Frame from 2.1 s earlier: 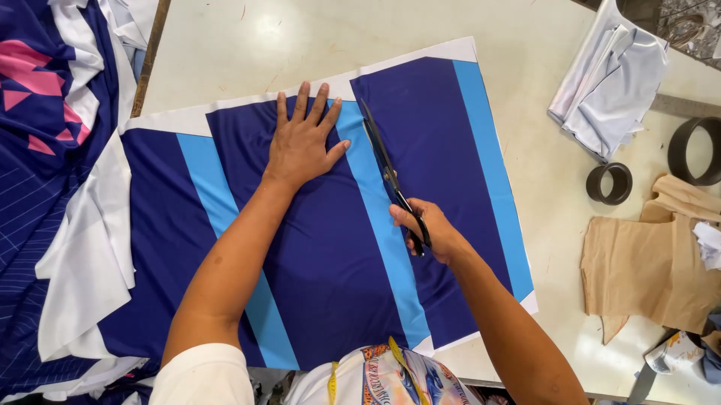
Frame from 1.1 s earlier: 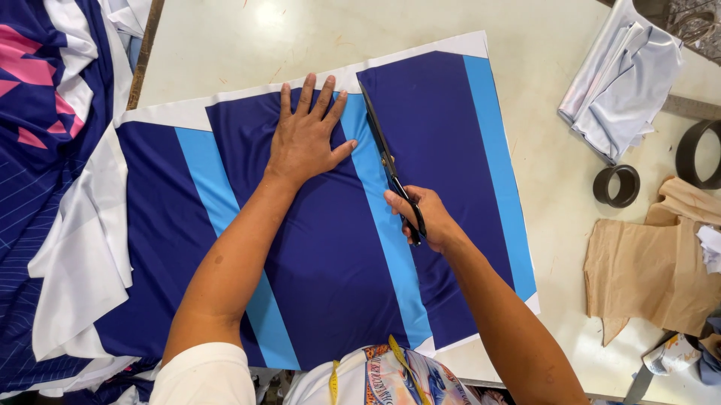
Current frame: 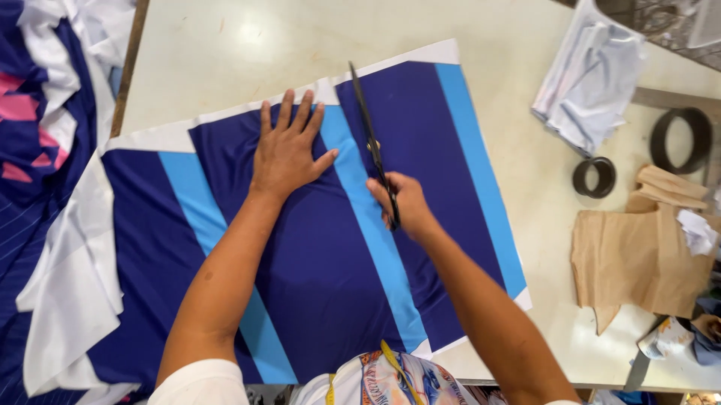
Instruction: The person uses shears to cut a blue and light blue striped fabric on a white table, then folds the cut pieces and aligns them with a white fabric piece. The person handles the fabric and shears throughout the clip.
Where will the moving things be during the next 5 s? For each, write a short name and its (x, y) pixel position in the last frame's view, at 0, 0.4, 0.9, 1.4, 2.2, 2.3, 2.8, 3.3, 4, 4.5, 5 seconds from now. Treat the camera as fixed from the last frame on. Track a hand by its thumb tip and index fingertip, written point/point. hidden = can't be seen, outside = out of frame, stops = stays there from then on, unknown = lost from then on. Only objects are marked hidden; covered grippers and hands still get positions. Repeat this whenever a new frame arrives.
black tailor's shears: (375, 152) (518, 302) (568, 323) (562, 316) (561, 324) (561, 324) (561, 324) (561, 324) (561, 324) (563, 320) (562, 326)
navy and light blue striped fabric sheet: (282, 247) (283, 254) (265, 249) (265, 249) (385, 242) (381, 244) (355, 236) (338, 213) (329, 213) (316, 216) (316, 243)
navy panel with light blue stripe: (434, 186) (434, 186) (458, 214) (530, 128) stops
left hand: (338, 153)/(322, 106) (341, 134)/(328, 90) (500, 223)/(498, 189) (513, 174)/(506, 140) (400, 308)/(385, 283) (360, 337)/(347, 312) (288, 226)/(273, 202) (174, 203)/(159, 171) (313, 131)/(321, 106) (405, 351)/(412, 345) (411, 363)/(422, 352)
right hand: (369, 183)/(372, 188) (498, 327)/(506, 321) (549, 346)/(580, 330) (545, 347)/(562, 318) (475, 344)/(476, 325) (476, 352)/(477, 334) (446, 324)/(466, 294) (449, 287)/(470, 259) (441, 334)/(457, 308) (541, 353)/(568, 332) (554, 371)/(594, 342)

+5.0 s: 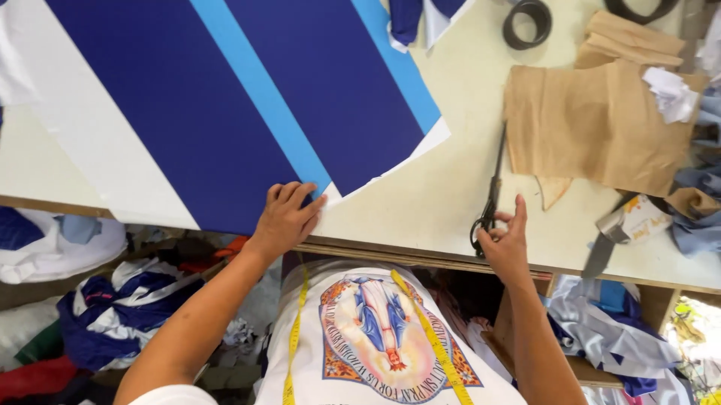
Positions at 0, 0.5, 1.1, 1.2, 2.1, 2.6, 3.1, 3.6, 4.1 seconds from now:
black tailor's shears: (495, 191) (399, 265) (364, 238) (364, 237) (354, 216) (340, 197) (328, 173) (318, 151) (312, 139)
navy and light blue striped fabric sheet: (225, 101) (231, 120) (235, 135) (235, 136) (230, 131) (221, 129) (215, 119) (203, 104) (201, 94)
left hand: (317, 212)/(325, 199) (314, 210)/(323, 197) (314, 206)/(321, 190) (313, 206)/(321, 190) (311, 202)/(318, 191) (310, 204)/(317, 192) (311, 211)/(313, 200) (304, 202)/(310, 197) (300, 196)/(307, 194)
right hand: (481, 233)/(525, 199) (412, 308)/(410, 258) (362, 278)/(366, 256) (363, 277)/(368, 257) (349, 249)/(356, 240) (331, 228)/(340, 220) (314, 202)/(326, 196) (308, 184)/(318, 179) (303, 171)/(313, 168)

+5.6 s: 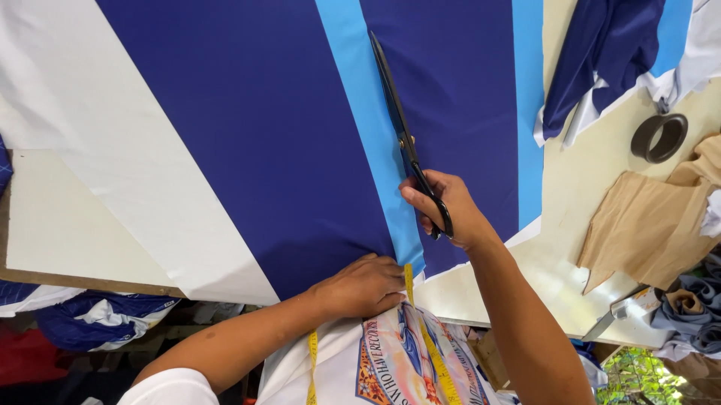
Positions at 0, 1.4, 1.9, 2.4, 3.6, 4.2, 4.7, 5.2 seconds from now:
black tailor's shears: (407, 144) (378, 29) (431, 97) (543, 285) (535, 285) (505, 216) (517, 214) (535, 229)
navy and light blue striped fabric sheet: (310, 141) (293, 120) (255, 108) (298, 128) (389, 199) (370, 132) (389, 116) (397, 148)
navy panel with light blue stripe: hidden (459, 77) (459, 77) (466, 173) (609, 72) stops
left hand: (408, 299)/(406, 292) (401, 292)/(408, 292) (385, 275)/(403, 277) (452, 209)/(452, 202) (406, 203)/(402, 170) outside (383, 259)/(390, 241) (344, 286)/(343, 272)
right hand: (402, 188)/(404, 189) (371, 77)/(382, 101) (411, 153)/(421, 140) (512, 297)/(511, 296) (510, 307)/(509, 304) (479, 246)/(490, 223) (488, 239)/(490, 234) (504, 255)/(503, 247)

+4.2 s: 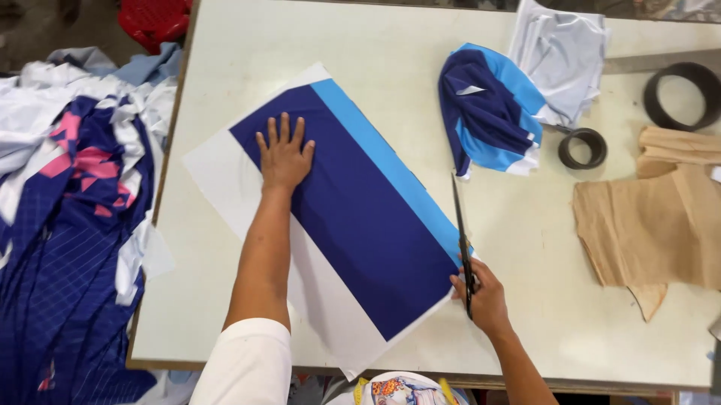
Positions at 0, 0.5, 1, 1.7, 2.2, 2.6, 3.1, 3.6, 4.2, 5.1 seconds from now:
black tailor's shears: (464, 247) (465, 240) (476, 244) (468, 367) outside (425, 390) (417, 381) (395, 356) (371, 320) (349, 289)
navy and light blue striped fabric sheet: (338, 219) (335, 201) (342, 216) (337, 214) (358, 245) (368, 262) (369, 267) (366, 262) (361, 252) (349, 227)
left hand: (312, 143)/(300, 118) (372, 312)/(374, 294) (347, 345)/(344, 333) (341, 325)/(340, 310) (371, 357)/(369, 351) (369, 350)/(368, 349) (366, 348)/(365, 350) (362, 347)/(361, 352) (362, 348)/(360, 353) (324, 313)/(323, 310)
right hand: (453, 279)/(458, 258) (450, 267)/(457, 266) (462, 275)/(467, 271) outside/(471, 393) outside outside outside (397, 401)/(403, 393) (370, 360)/(378, 353) (348, 322)/(358, 324)

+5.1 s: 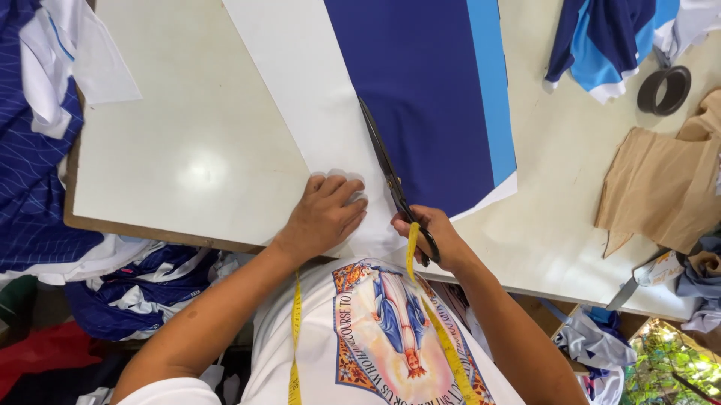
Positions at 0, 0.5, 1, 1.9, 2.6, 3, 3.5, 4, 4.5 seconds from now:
black tailor's shears: (394, 186) (385, 151) (372, 110) (341, 18) outside (332, 20) (550, 214) (566, 203) (564, 206)
navy and light blue striped fabric sheet: (406, 107) (407, 89) (402, 77) (402, 39) (406, 18) (402, 36) (402, 36) (440, 123) (429, 142)
white fabric strip: hidden hidden hidden hidden outside outside (153, 7) (321, 201) (321, 201)
left hand: (365, 209)/(364, 205) (365, 209)/(361, 204) (362, 207)/(361, 203) (360, 210)/(360, 205) (356, 207)/(349, 204) (359, 206)/(362, 184) (62, 90)/(54, 82) (457, 258)/(471, 230) (231, 161)/(205, 152)
right hand: (392, 224)/(395, 226) (384, 189)/(386, 189) (373, 143)/(372, 153) (337, 45)/(344, 72) outside/(319, 7) (329, 66)/(350, 71) (531, 238)/(557, 223) (545, 238)/(567, 215) (474, 261)/(488, 243)

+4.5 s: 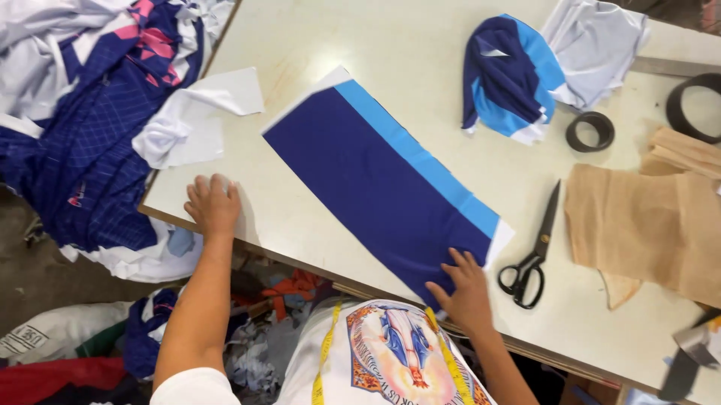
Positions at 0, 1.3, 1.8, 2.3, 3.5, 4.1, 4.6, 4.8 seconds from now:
navy and light blue striped fabric sheet: (386, 186) (358, 200) (268, 115) (336, 154) (353, 126) (365, 157) (371, 196) (364, 181)
left hand: (232, 183)/(220, 179) (215, 153)/(213, 156) (168, 141)/(167, 137) (369, 198)/(368, 199) (334, 188)/(336, 160) (340, 242)/(331, 239) (375, 134)/(377, 119) (377, 96)/(376, 79)
right hand: (429, 285)/(442, 267) (436, 292)/(435, 287) (411, 128)/(422, 103) (366, 237)/(366, 228) (407, 198)/(413, 181) (426, 247)/(430, 247) (440, 272)/(444, 276) (440, 270)/(443, 276)

